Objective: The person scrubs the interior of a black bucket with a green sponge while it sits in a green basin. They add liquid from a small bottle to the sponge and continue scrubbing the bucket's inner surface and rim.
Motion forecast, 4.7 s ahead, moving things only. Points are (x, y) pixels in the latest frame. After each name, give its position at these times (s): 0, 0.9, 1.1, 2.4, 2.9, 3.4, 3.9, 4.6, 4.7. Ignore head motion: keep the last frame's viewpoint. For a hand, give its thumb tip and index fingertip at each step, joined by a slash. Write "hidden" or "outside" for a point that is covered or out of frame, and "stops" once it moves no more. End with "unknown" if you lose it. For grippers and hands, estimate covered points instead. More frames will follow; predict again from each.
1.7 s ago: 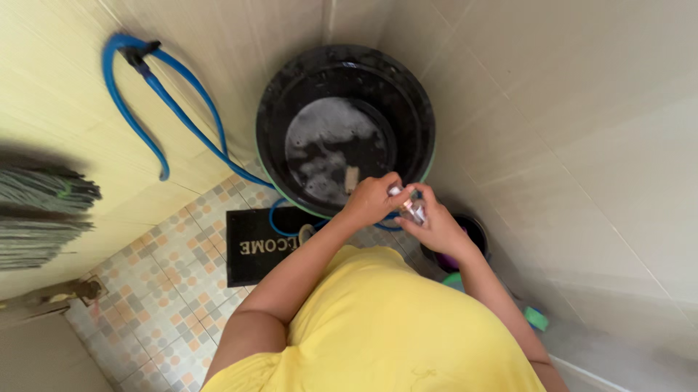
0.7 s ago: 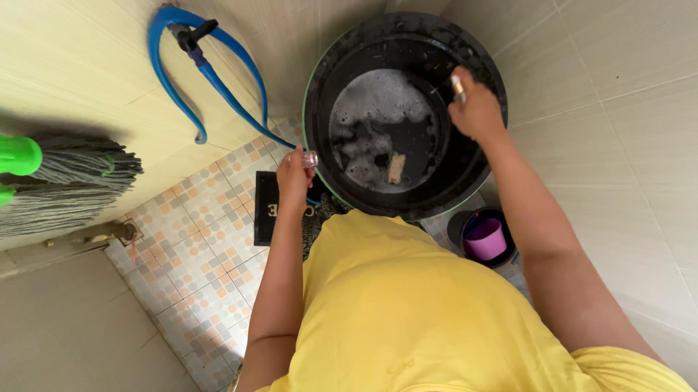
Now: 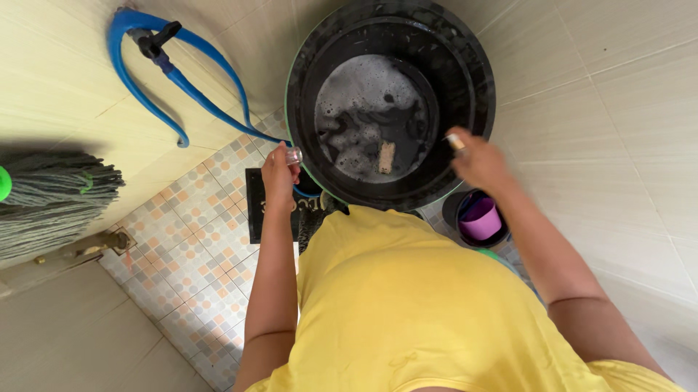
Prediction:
small clear spray bottle: (457, 145) (493, 51) (504, 79) outside outside outside hidden hidden hidden
small clear bottle cap: (293, 156) (269, 175) (268, 167) outside outside outside hidden hidden hidden
large black bucket: (390, 106) (390, 106) (390, 106) (390, 106) (390, 106) (390, 106) (390, 106) (400, 96) (403, 100)
left hand: (282, 144)/(294, 153) (254, 164)/(267, 178) (255, 159)/(266, 171) outside outside outside outside (320, 136)/(292, 123) (319, 143)/(303, 133)
right hand: (456, 159)/(451, 127) (485, 65)/(497, 25) (492, 91)/(508, 55) outside outside outside outside (452, 159)/(472, 138) (455, 158)/(483, 136)

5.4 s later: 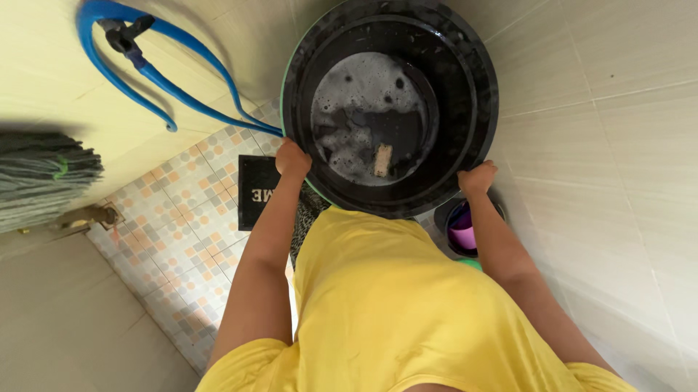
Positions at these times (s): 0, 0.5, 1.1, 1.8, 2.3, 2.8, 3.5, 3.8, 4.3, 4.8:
large black bucket: (390, 108) (415, 101) (432, 99) (448, 103) (452, 106) (440, 116) (447, 165) (471, 220) (429, 138) (464, 136)
left hand: (308, 154)/(284, 142) (328, 159)/(308, 156) (333, 152)/(320, 144) (337, 154)/(328, 145) (344, 136)/(335, 136) (340, 171)/(341, 173) (329, 178)/(331, 182) (326, 177)/(332, 176) (308, 182)/(332, 173) (351, 120)/(309, 112)
right hand: (458, 169)/(485, 161) (492, 147)/(503, 143) (501, 138)/(502, 133) (512, 125)/(510, 116) (406, 199)/(400, 153) (394, 193)/(374, 172) (423, 193)/(410, 169) (465, 176)/(464, 159) (459, 184)/(452, 163) (448, 191)/(438, 176)

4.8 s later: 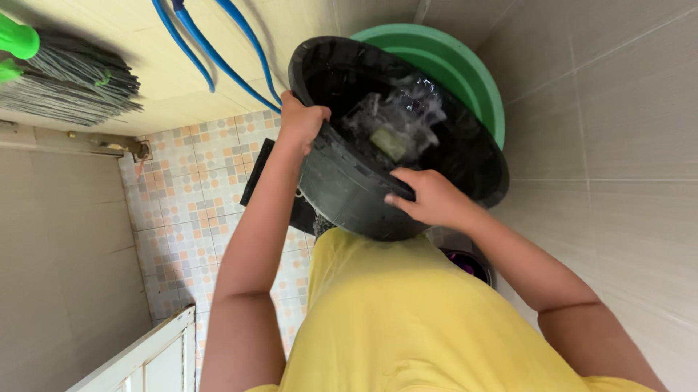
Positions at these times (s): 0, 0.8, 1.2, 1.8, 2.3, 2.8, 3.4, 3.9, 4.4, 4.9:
large black bucket: (395, 133) (356, 121) (322, 129) (343, 121) (336, 121) (331, 113) (321, 113) (343, 103) (361, 96) (364, 86)
green scrubbing sponge brush: (390, 143) (390, 143) (390, 143) (390, 143) (390, 143) (335, 119) (350, 131) (401, 124) (435, 162) (408, 157)
left hand: (332, 108)/(302, 92) (343, 130)/(311, 87) (243, 172)/(218, 142) (251, 198)/(234, 182) (249, 206)/(235, 193) (250, 207)/(239, 198) (253, 198)/(239, 190) (268, 147)/(247, 129) (388, 79)/(377, 72) (449, 85)/(444, 74)
right hand: (393, 199)/(390, 183) (390, 169)/(398, 154) (406, 145)/(439, 100) (455, 73)/(476, 53) (444, 41)/(459, 24) (349, 127)/(366, 94) (392, 138)/(367, 116) (419, 143)/(411, 118) (433, 167)/(439, 156) (408, 162)/(409, 153)

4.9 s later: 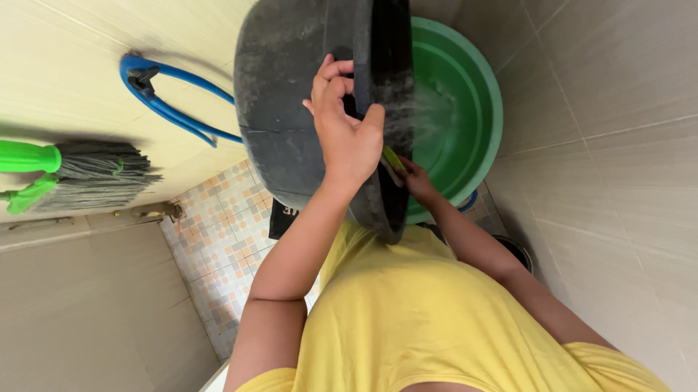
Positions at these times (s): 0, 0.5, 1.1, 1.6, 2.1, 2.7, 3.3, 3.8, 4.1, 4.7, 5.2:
large black bucket: (325, 114) (317, 109) (313, 145) (290, 138) (300, 135) (293, 138) (287, 141) (293, 137) (290, 137) (291, 139) (285, 143)
green scrubbing sponge brush: (393, 163) (411, 136) (368, 154) (326, 180) (315, 191) (308, 181) (283, 206) (264, 113) (299, 189) (258, 194) (177, 163)
left hand: (373, 106)/(363, 99) (249, 152)/(229, 135) (245, 234)/(227, 226) (238, 233)/(216, 214) (238, 238)/(227, 228) (210, 204)/(200, 203) (202, 195)/(196, 190) (208, 195)/(199, 186) (206, 195)/(197, 186) (196, 186)/(197, 179) (188, 186)/(184, 173)
right hand: (399, 167)/(400, 156) (415, 143)/(421, 128) (390, 159)/(387, 139) (350, 175)/(328, 173) (342, 187)/(325, 189) (342, 183)/(329, 181) (317, 202)/(295, 199) (292, 134)/(293, 122) (328, 190)/(311, 187) (278, 206)/(274, 184) (218, 181)/(211, 145)

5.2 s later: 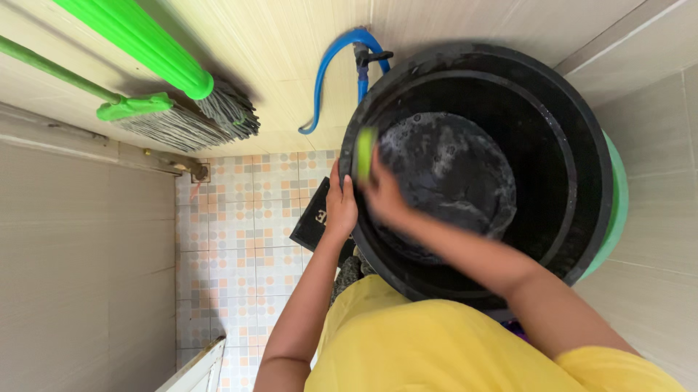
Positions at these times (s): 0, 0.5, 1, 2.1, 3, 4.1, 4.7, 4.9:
large black bucket: (476, 177) (479, 176) (479, 176) (472, 171) (472, 172) (458, 168) (460, 172) (460, 175)
green scrubbing sponge brush: (365, 152) (371, 139) (361, 148) (382, 231) (421, 203) (436, 134) (434, 238) (380, 215)
left hand: (346, 176)/(335, 160) (359, 186)/(339, 156) (356, 198)/(336, 160) (336, 177)/(349, 162) (359, 198)/(341, 165) (360, 200)/(343, 168) stops
right hand: (365, 181)/(380, 144) (361, 154)/(382, 125) (362, 170)/(374, 138) (404, 249)/(390, 218) (433, 218)/(423, 201) (446, 156)/(437, 131) (420, 254)/(430, 247) (387, 236)/(390, 217)

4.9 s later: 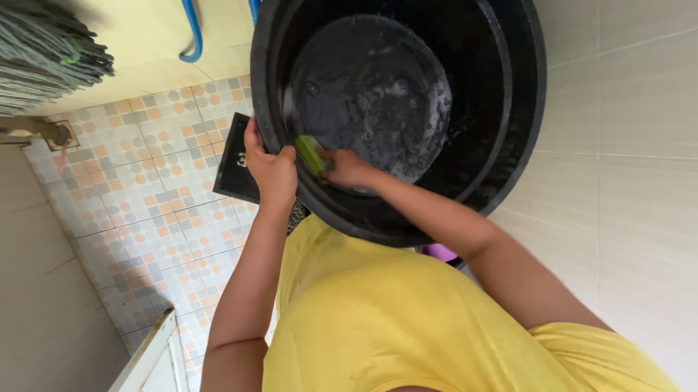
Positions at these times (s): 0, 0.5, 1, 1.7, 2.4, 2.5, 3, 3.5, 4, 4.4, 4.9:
large black bucket: (398, 98) (401, 109) (414, 106) (414, 92) (416, 89) (415, 88) (413, 87) (413, 102) (411, 107) (414, 102) (416, 101)
green scrubbing sponge brush: (312, 155) (376, 187) (358, 103) (315, 119) (387, 33) (368, 34) (402, 42) (372, 43) (341, 158) (421, 47) (320, 169)
left hand: (288, 147)/(259, 114) (286, 149)/(257, 115) (285, 148)/(253, 116) (283, 152)/(255, 119) (281, 149)/(251, 115) (281, 149)/(245, 110) (275, 145)/(242, 102) (304, 188)/(270, 166) (298, 187)/(272, 159) stops
right hand: (324, 177)/(323, 153) (396, 191)/(370, 179) (369, 125)/(360, 105) (340, 130)/(315, 114) (366, 43)/(380, 28) (365, 61)/(375, 54) (388, 64)/(404, 39) (390, 58)/(385, 55) (365, 160)/(342, 155) (428, 70)/(419, 53) (336, 179)/(322, 164)

